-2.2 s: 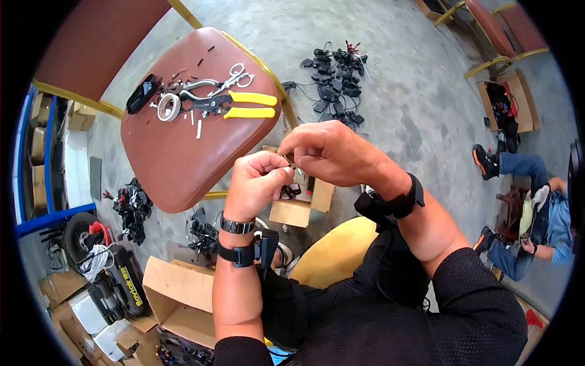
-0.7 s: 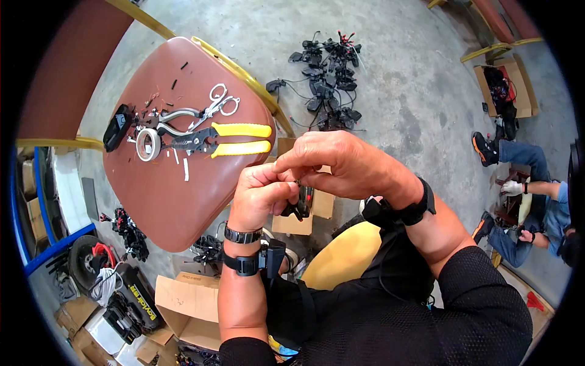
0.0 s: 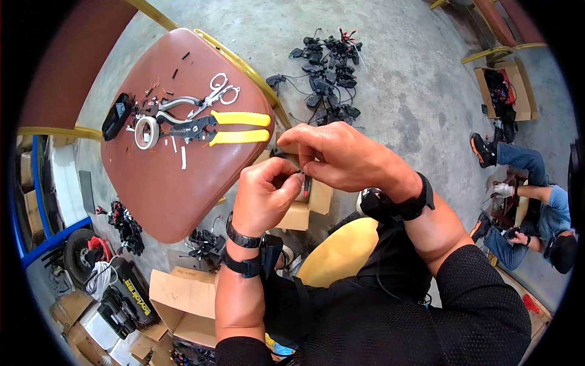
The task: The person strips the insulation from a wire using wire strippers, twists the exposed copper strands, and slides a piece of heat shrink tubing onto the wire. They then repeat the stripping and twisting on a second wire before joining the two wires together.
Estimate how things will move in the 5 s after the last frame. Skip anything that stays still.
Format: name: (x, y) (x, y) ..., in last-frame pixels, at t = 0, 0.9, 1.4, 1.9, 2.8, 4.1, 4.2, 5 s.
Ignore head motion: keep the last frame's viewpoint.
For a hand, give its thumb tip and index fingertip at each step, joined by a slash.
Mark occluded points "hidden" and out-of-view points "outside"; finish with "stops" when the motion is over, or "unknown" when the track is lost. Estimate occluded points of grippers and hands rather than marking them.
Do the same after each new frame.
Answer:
black wired part with stripped cable ends: (289, 168) (288, 226) (296, 247) (296, 220) (289, 227) (284, 203) (288, 213) (298, 236)
left hand: (297, 176)/(293, 177) (285, 210)/(286, 212) (289, 227)/(291, 228) (294, 214)/(294, 213) (281, 213)/(285, 213) (285, 202)/(283, 204) (287, 204)/(286, 208) (287, 216)/(290, 218)
right hand: (306, 161)/(288, 144) (311, 194)/(283, 189) (306, 228)/(285, 229) (311, 206)/(300, 200) (308, 201)/(282, 198) (302, 187)/(289, 182) (300, 189)/(287, 184) (300, 205)/(284, 202)

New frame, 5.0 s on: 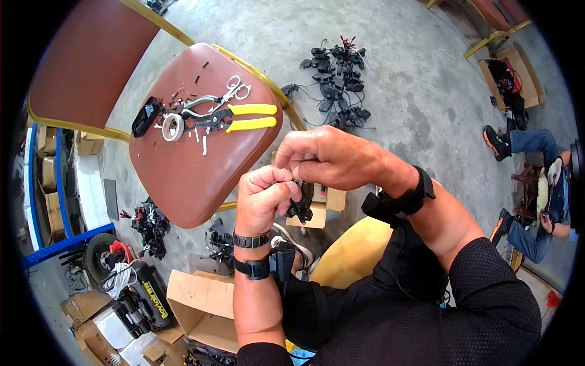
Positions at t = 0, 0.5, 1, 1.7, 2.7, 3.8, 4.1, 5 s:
black wired part with stripped cable ends: (300, 199) (287, 173) (290, 188) (296, 200) (291, 173) (288, 164) stops
left hand: (290, 184)/(293, 186) (295, 171)/(291, 171) (287, 171)/(288, 172) (290, 184)/(292, 182) (288, 158)/(288, 158) (281, 154)/(282, 154) (282, 154)/(283, 153) (286, 152)/(286, 153)
right hand: (299, 167)/(284, 165) (303, 147)/(292, 143) (303, 146)/(282, 130) (302, 171)/(286, 166) (293, 127)/(282, 121) (292, 139)/(274, 132) (293, 144)/(275, 135) (293, 138)/(278, 134)

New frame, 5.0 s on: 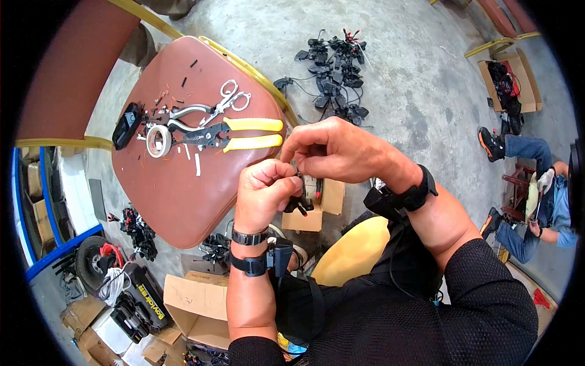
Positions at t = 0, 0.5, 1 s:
black wired part with stripped cable ends: (298, 194) (286, 179) (301, 222)
left hand: (295, 179)/(295, 179) (302, 179)/(297, 181) (298, 202)/(298, 204)
right hand: (305, 167)/(288, 162) (307, 155)/(291, 147) (315, 172)/(298, 161)

